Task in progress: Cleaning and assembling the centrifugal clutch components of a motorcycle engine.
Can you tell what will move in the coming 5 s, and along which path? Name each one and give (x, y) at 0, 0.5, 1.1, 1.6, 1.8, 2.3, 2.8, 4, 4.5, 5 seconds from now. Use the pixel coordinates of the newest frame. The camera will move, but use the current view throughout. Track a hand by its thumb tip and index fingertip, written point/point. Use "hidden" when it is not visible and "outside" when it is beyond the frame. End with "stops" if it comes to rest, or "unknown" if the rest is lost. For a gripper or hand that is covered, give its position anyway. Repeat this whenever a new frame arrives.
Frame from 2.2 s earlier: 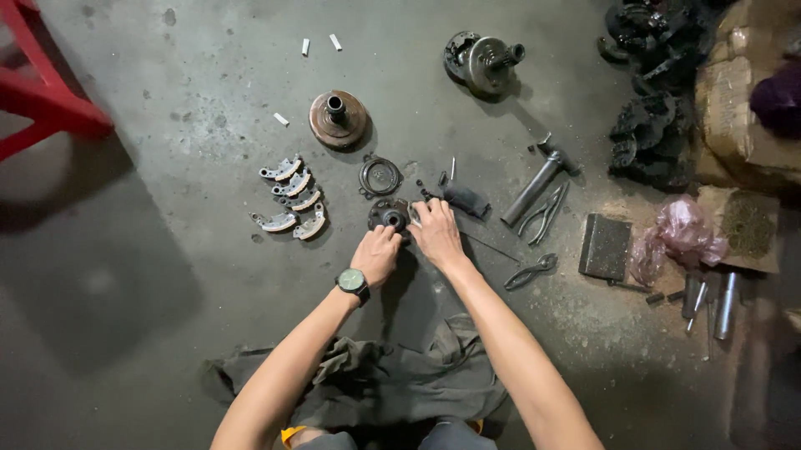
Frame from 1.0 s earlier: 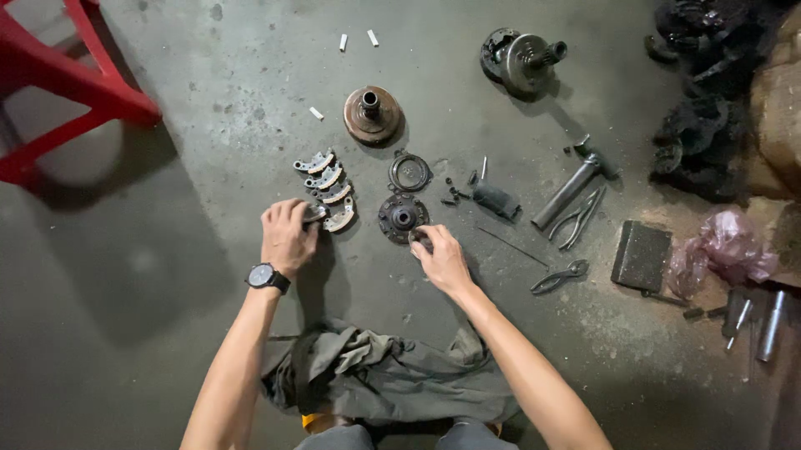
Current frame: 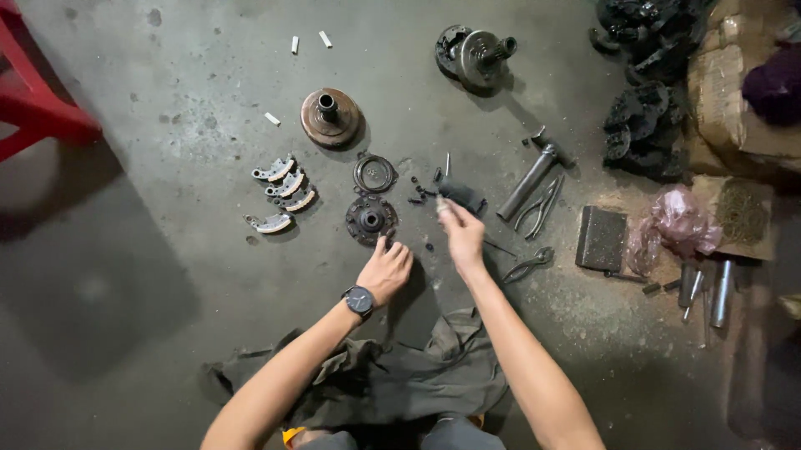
curved silver clutch shoe: (384, 251) (372, 246) (337, 219) (323, 221) stops
curved silver clutch shoe: (444, 210) (385, 218) (388, 248) (365, 262) (367, 257) (365, 255) (365, 255) (365, 255) hidden hidden
curved silver clutch shoe: (269, 224) (269, 224) (269, 224) (282, 230) (280, 225) (432, 208) (425, 219) (393, 238) stops
left hand: (401, 269)/(406, 249) (372, 283)/(371, 254) (329, 230)/(320, 212) (283, 238)/(276, 214) (289, 247)/(287, 235) (377, 251)/(375, 228) (394, 273)/(400, 260) (331, 225)/(327, 212) (363, 248)/(362, 228) (357, 245)/(364, 227)
right hand: (444, 210)/(443, 200) (384, 227)/(383, 203) (389, 259)/(390, 232) (386, 242)/(391, 225) (389, 241)/(389, 231) (449, 197)/(428, 194) (420, 230)/(427, 208) (395, 232)/(398, 212) (465, 192)/(469, 181) (412, 194)/(420, 187)

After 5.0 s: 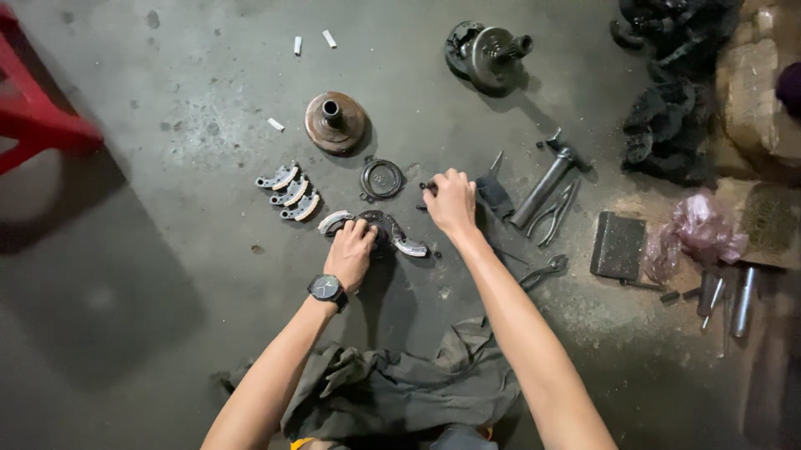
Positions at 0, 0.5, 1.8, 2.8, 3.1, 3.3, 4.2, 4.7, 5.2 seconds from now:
curved silver clutch shoe: (412, 247) (412, 247) (412, 247) hidden hidden hidden (397, 208) (402, 216) (401, 218)
right hand: (426, 193)/(433, 187) (378, 219)/(379, 211) (398, 206)/(393, 189) (376, 227)/(374, 218) (379, 220)/(378, 210) (376, 230)/(376, 218) (402, 210)/(412, 207) (405, 217)/(419, 212) (400, 245)/(395, 240)

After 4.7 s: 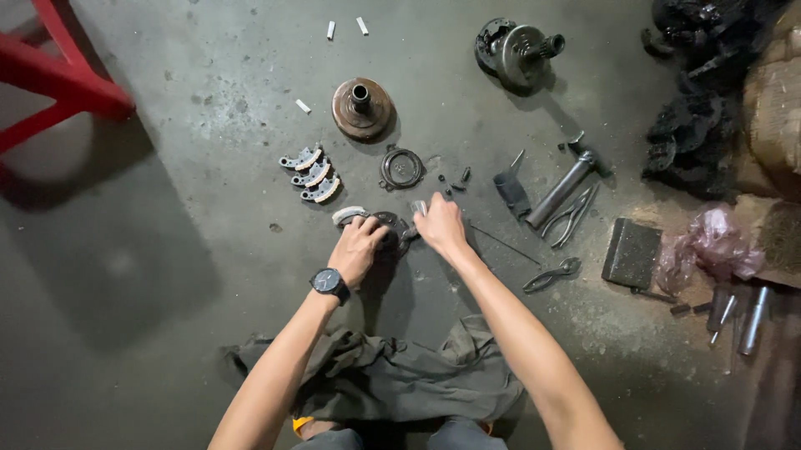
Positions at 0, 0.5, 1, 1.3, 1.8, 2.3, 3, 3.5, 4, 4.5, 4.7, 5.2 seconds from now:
dark round clutch hub plate: (388, 231) (388, 233) (388, 228) (392, 224) (394, 212) (391, 213) (395, 215) (394, 215) (396, 212) (397, 215) (396, 214) (386, 214)
curved silver clutch shoe: (348, 215) (348, 215) (348, 215) (370, 268) hidden hidden hidden hidden hidden hidden hidden (409, 253)
curved silver clutch shoe: hidden hidden hidden hidden (427, 238) (427, 238) (413, 225) (412, 213) (415, 209) (413, 212) (411, 213) (380, 193)
curved silver clutch shoe: (418, 211) (419, 213) (401, 217) (346, 216) (378, 191) (378, 192) hidden hidden hidden hidden hidden hidden
left hand: (373, 244)/(385, 227) (376, 243)/(386, 228) (377, 244)/(387, 226) (386, 238)/(403, 201) (396, 223)/(368, 204) (392, 225)/(369, 204) (390, 229)/(382, 187) (389, 229)/(384, 188) (392, 228)/(386, 186) (392, 230)/(386, 188) (392, 228)/(387, 188) (375, 238)/(357, 199)
right hand: (419, 213)/(432, 208) (412, 241)/(408, 235) (425, 216)/(416, 184) (472, 177)/(474, 163) (428, 187)/(432, 180) (410, 202)/(409, 193) (405, 235)/(413, 203) (428, 205)/(433, 186) (413, 200)/(427, 202) (416, 199)/(419, 200) (411, 199)/(416, 198) (486, 171)/(486, 166)

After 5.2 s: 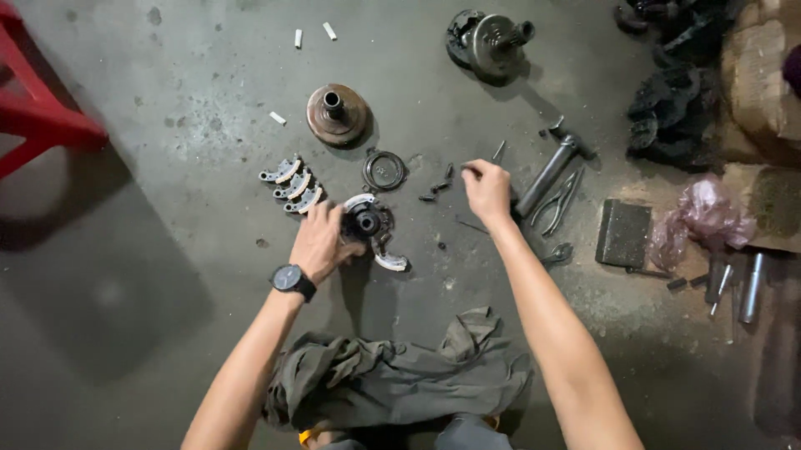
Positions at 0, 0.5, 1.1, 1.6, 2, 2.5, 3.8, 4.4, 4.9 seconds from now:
curved silver clutch shoe: (390, 260) (405, 247) (405, 247) (405, 247) (405, 247) (405, 247) (411, 240) (399, 225) (397, 218)
left hand: (358, 246)/(336, 208) (365, 254)/(352, 200) (385, 231)/(371, 198) (392, 221)/(395, 215) (389, 218)/(391, 214) (370, 220)/(368, 206) (388, 259)/(365, 198) stops
right hand: (465, 170)/(465, 165) (434, 191)/(430, 182) (414, 211)/(417, 201) (407, 218)/(405, 217) (401, 221)/(397, 210) (407, 211)/(408, 201) (413, 250)/(408, 201) (406, 240)/(396, 225) (405, 237)/(399, 226)

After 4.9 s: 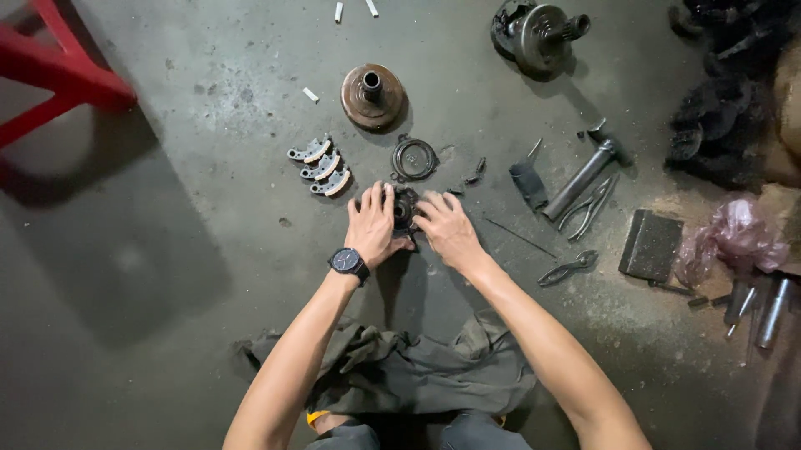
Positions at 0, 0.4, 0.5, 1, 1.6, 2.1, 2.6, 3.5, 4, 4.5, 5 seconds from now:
dark round clutch hub plate: (402, 210) (402, 209) (401, 211) (415, 206) (424, 217) (418, 223) (429, 216) (403, 213) (406, 215) (394, 215) (394, 215)
curved silver clutch shoe: (421, 210) (417, 204) (416, 206) (433, 192) (437, 204) (427, 207) (442, 202) (420, 207) (429, 204) hidden hidden
small black rubber damper: hidden hidden hidden hidden hidden hidden hidden (457, 226) (465, 216) (645, 68) (645, 68)
left hand: (408, 249)/(387, 185) (409, 249)/(387, 185) (405, 252)/(389, 185) (435, 236)/(399, 172) (438, 267)/(405, 160) (437, 266)/(425, 179) (436, 267)/(410, 157) (397, 246)/(413, 186) (414, 217)/(415, 186) (446, 197)/(449, 186) (444, 188)/(447, 171)
right hand: (425, 230)/(420, 218) (436, 208)/(430, 172) (435, 210)/(431, 174) (452, 192)/(447, 160) (443, 237)/(425, 178) (429, 246)/(438, 164) (446, 244)/(428, 178) (459, 237)/(461, 233) (468, 222)/(469, 221) (570, 185)/(579, 175) (609, 218)/(612, 219)

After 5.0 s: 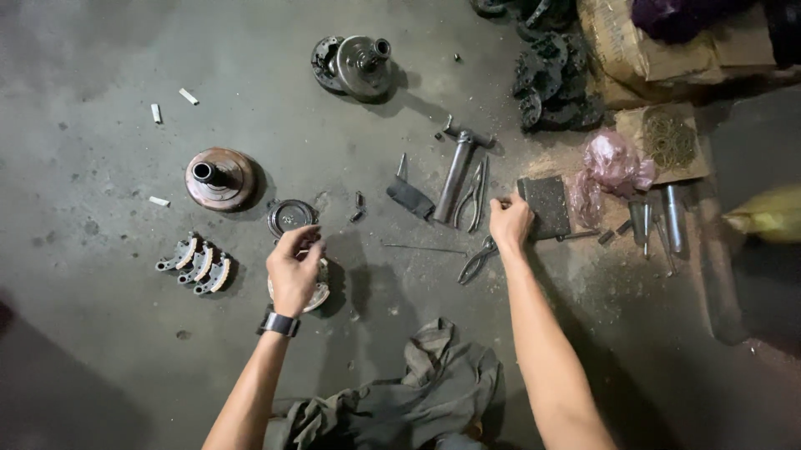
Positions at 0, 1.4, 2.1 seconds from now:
small dark slip-joint pliers: (477, 260) (284, 285) (299, 284)
small dark coil spring: (308, 241) (258, 253) (270, 268)
left hand: (318, 242)/(314, 226) (240, 257)/(248, 241) (268, 272)/(266, 257)
right hand: (495, 199)/(500, 198) (293, 295)/(298, 305) (303, 291)/(324, 295)

